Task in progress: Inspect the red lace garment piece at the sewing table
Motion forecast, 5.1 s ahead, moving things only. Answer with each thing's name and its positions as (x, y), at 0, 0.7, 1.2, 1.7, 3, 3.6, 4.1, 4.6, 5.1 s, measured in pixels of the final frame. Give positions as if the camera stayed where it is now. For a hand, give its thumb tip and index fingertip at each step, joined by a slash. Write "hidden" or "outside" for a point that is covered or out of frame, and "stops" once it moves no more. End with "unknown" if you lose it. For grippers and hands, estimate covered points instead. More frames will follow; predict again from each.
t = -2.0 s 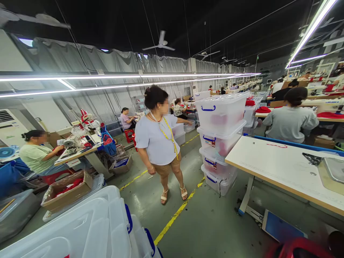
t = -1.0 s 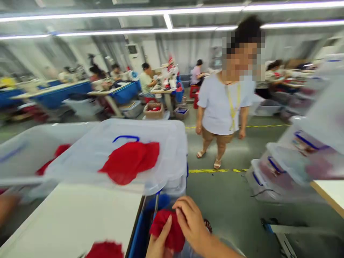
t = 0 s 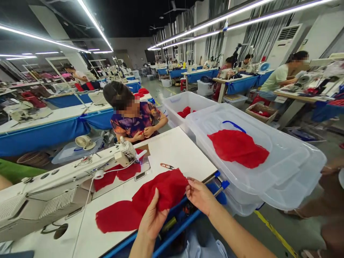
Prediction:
red lace garment piece: (169, 190) (160, 192) (160, 193) (160, 195) (149, 202) (157, 195) (152, 207) (151, 204) (150, 211)
left hand: (162, 189)/(163, 183) (150, 189)/(155, 184) (153, 186)/(152, 186) (151, 192)/(152, 189) (147, 186)/(147, 190) (148, 195)/(145, 187) (153, 200)/(151, 196) (144, 201)/(147, 199) (147, 209)/(149, 202)
right hand: (187, 179)/(190, 177) (171, 183)/(172, 182) (168, 181)/(167, 182) (172, 182)/(171, 185) (147, 218)/(160, 221) (165, 187)/(166, 188) (156, 200)/(158, 200) (161, 200)/(164, 202) (158, 202)/(161, 203)

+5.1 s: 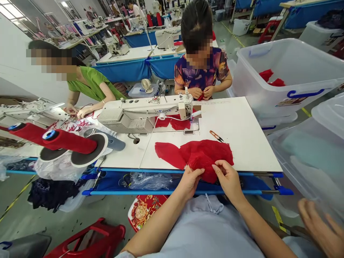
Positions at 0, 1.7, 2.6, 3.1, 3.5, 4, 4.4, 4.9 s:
red lace garment piece: (204, 168) (199, 181) (198, 154) (199, 153) (191, 159) (187, 164) (191, 160) (188, 161)
left hand: (206, 166)/(204, 160) (201, 171)/(202, 176) (186, 152)/(186, 146) (183, 150)/(187, 148) (192, 145)/(189, 156) (181, 143)/(186, 159) (187, 151)/(189, 156) (183, 146)/(186, 153)

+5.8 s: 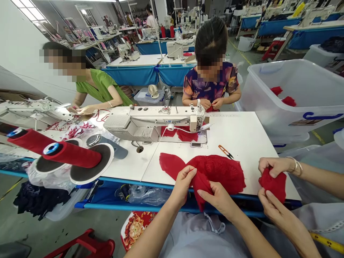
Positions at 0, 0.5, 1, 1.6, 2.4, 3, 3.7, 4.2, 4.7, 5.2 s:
red lace garment piece: (201, 188) (197, 189) (206, 191) (199, 187) (197, 180) (194, 179) stops
left hand: (198, 169)/(195, 176) (197, 166)/(192, 173) (203, 185)/(205, 184) (187, 173)/(194, 171) (188, 167)/(195, 167) (185, 165)/(190, 168) (187, 164)/(186, 168) (189, 161)/(190, 164) (188, 161)/(188, 163) (186, 164)/(186, 165)
right hand: (197, 190)/(203, 196) (190, 194)/(202, 199) (206, 179)/(203, 181) (208, 177)/(204, 174) (209, 176)/(207, 173) (203, 181)/(200, 175) (195, 186)/(200, 195) (195, 188)/(201, 197) (195, 189)/(201, 199) (200, 181)/(205, 191)

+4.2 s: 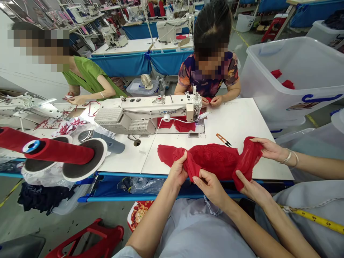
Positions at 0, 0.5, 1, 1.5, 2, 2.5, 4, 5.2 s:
red lace garment piece: (192, 166) (192, 166) (190, 168) (190, 169) (195, 168) (197, 168) (182, 176) (206, 173)
left hand: (187, 151)/(187, 153) (186, 151)/(185, 153) (184, 154)/(184, 155) (184, 156)/(184, 157) (186, 154)/(185, 155) (202, 166)/(200, 162) (169, 154)/(172, 152) (182, 162)/(190, 159)
right hand: (194, 176)/(200, 184) (194, 178)/(200, 187) (198, 169)/(204, 178) (198, 170)/(204, 178) (205, 165)/(207, 172) (202, 165)/(206, 169) (192, 187)/(198, 197) (235, 173)/(226, 166)

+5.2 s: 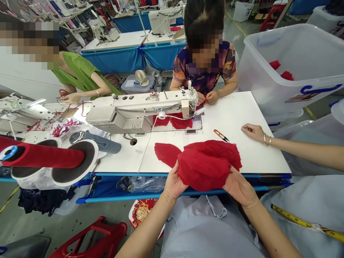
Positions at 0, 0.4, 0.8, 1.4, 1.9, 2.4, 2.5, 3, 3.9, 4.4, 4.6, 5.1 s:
red lace garment piece: (203, 171) (212, 169) (215, 169) (213, 161) (213, 158) (212, 154) (210, 157) (207, 155) (219, 158) stops
red lace garment piece: (167, 153) (167, 153) (167, 153) (167, 153) (167, 153) (167, 153) (167, 153) (167, 153) (170, 158) (169, 160) (187, 169) (199, 177)
left hand: (179, 160)/(187, 157) (183, 158)/(192, 153) (193, 155)/(205, 156) (198, 152)/(204, 151) (199, 152)/(202, 152) (201, 157)/(200, 153) (200, 158)/(198, 156) (195, 161)/(194, 161) (159, 155)/(156, 152) (161, 150)/(160, 155) (184, 161)/(185, 163) (189, 163)/(196, 166)
right hand: (232, 170)/(223, 162) (227, 170)/(226, 160) (226, 162)/(222, 158) (223, 165)/(219, 155) (220, 163)/(217, 158) (230, 155)/(228, 150) (228, 155)/(227, 153) (221, 154)/(223, 156) (230, 161)/(229, 156) (206, 170)/(202, 169) (189, 179)/(190, 159) (203, 161)/(199, 164)

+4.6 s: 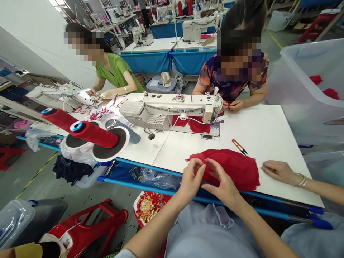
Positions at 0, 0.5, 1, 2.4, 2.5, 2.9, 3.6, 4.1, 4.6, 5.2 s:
red lace garment piece: (205, 171) (217, 181) (216, 182) (217, 187) (216, 184) (221, 184) (208, 166) (204, 165) (200, 169) (200, 169)
left hand: (202, 163)/(201, 166) (207, 166)/(212, 171) (210, 164)/(212, 168) (202, 164)/(214, 177) (209, 172)/(215, 179) (204, 167)/(216, 173) (194, 155)/(198, 154) (192, 151)/(192, 154) (191, 149)/(191, 151) (190, 146)/(187, 148)
right hand: (204, 181)/(206, 162) (222, 167)/(216, 169) (215, 188)/(210, 182) (215, 166)/(212, 173) (215, 166)/(212, 173) (220, 165)/(218, 168) (229, 162)/(224, 161) (216, 170)/(218, 176) (201, 184)/(213, 195) (205, 181)/(210, 193)

